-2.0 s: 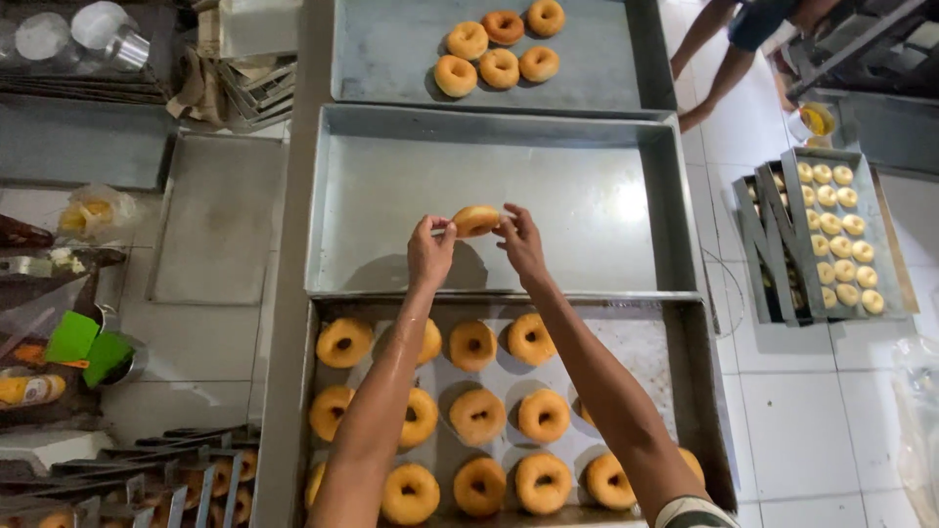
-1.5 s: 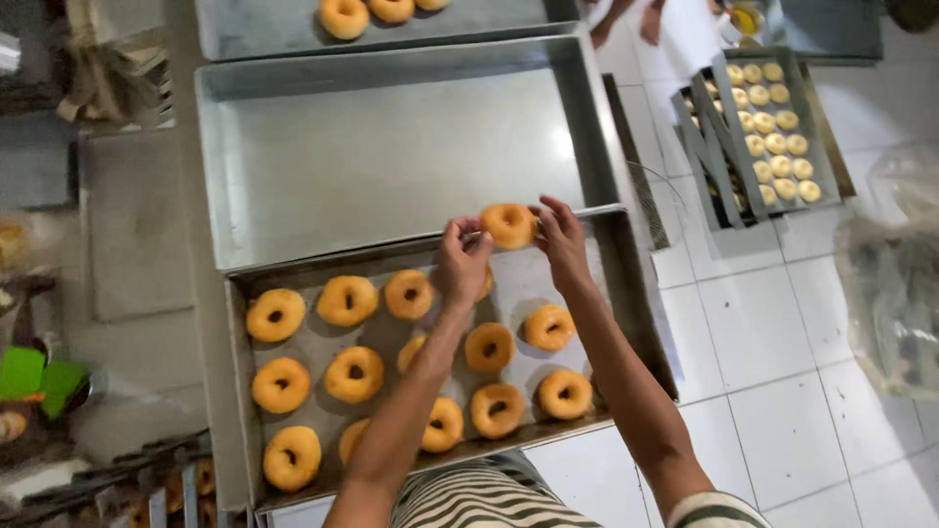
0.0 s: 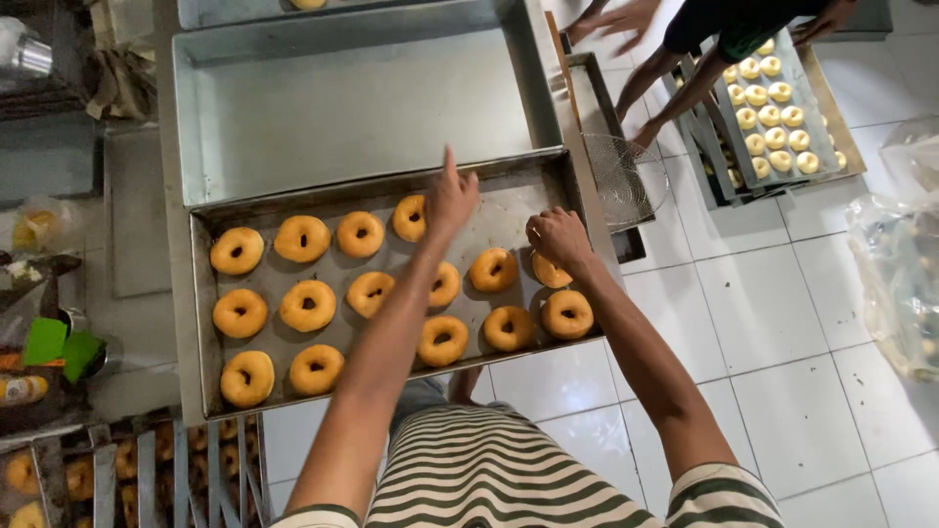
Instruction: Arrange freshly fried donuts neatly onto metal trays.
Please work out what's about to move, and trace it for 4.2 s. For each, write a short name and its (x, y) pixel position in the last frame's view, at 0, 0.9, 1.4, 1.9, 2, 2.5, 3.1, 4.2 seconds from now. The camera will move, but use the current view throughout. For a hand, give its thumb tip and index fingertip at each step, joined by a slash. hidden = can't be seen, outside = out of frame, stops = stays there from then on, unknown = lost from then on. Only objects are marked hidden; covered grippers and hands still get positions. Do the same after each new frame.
left hand: (476, 182)/(449, 149) (223, 379)/(179, 385) (211, 386)/(165, 406) (210, 381)/(172, 394) (209, 380)/(175, 393) (207, 381)/(174, 390) (208, 386)/(174, 393) (211, 391)/(178, 396)
right hand: (532, 234)/(534, 232) (604, 271)/(598, 269) stops

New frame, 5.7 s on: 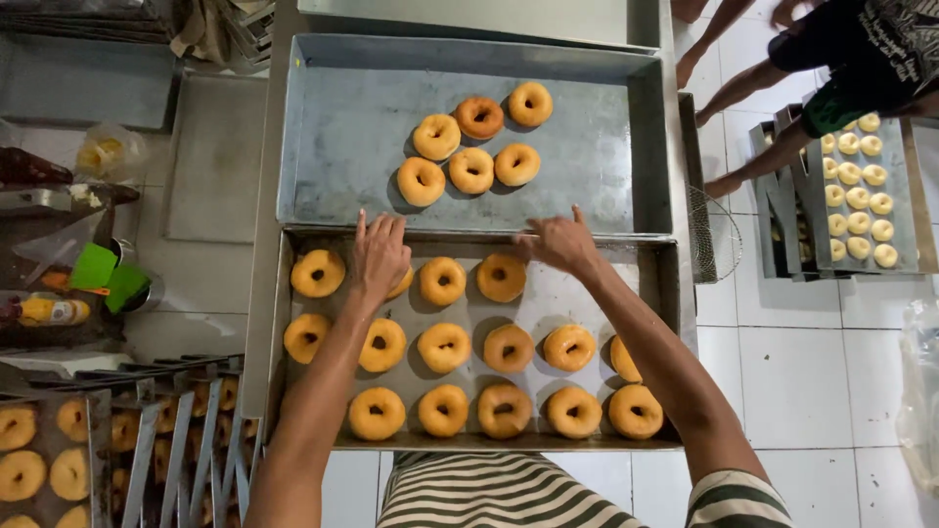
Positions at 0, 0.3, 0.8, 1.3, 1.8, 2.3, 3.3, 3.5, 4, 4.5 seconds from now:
golden ring donut: (516, 164) (516, 164) (514, 157) (543, 189) (546, 180) (593, 239) (620, 269) (617, 268) (618, 260) (618, 260)
golden ring donut: (421, 180) (421, 180) (421, 180) (421, 180) (421, 180) (421, 180) (421, 180) (421, 180) (410, 165) (420, 172)
left hand: (403, 243)/(401, 217) (407, 241)/(407, 206) (449, 228)/(453, 193) (516, 207)/(517, 182) (528, 181)/(525, 171) (573, 248)/(568, 229) (594, 282)/(589, 258) (560, 274)/(559, 249) (401, 160)/(389, 142) (401, 156)/(387, 149)
right hand: (519, 237)/(529, 217) (536, 155)/(548, 145) (518, 166)/(529, 147) (565, 195)/(576, 198) (564, 191)/(568, 180) (615, 240)/(614, 225) (631, 277)/(643, 263) (610, 259)/(615, 249) (457, 186)/(458, 182) (436, 181)/(441, 179)

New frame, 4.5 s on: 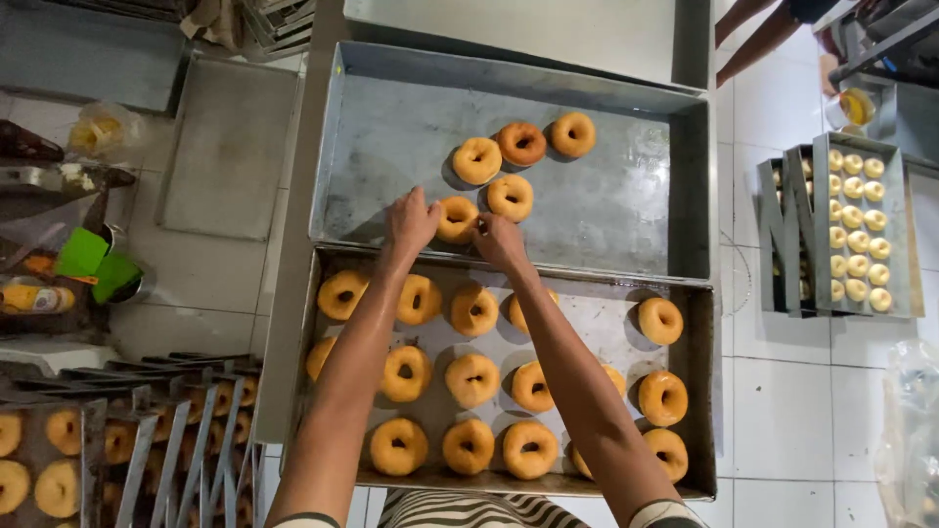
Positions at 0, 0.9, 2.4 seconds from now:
golden ring donut: (456, 220) (508, 227) (599, 344)
left hand: (437, 201)/(422, 191) (484, 234)/(474, 221) (503, 387)/(498, 364)
right hand: (472, 230)/(476, 226) (529, 242)/(532, 223) (670, 382)/(668, 372)

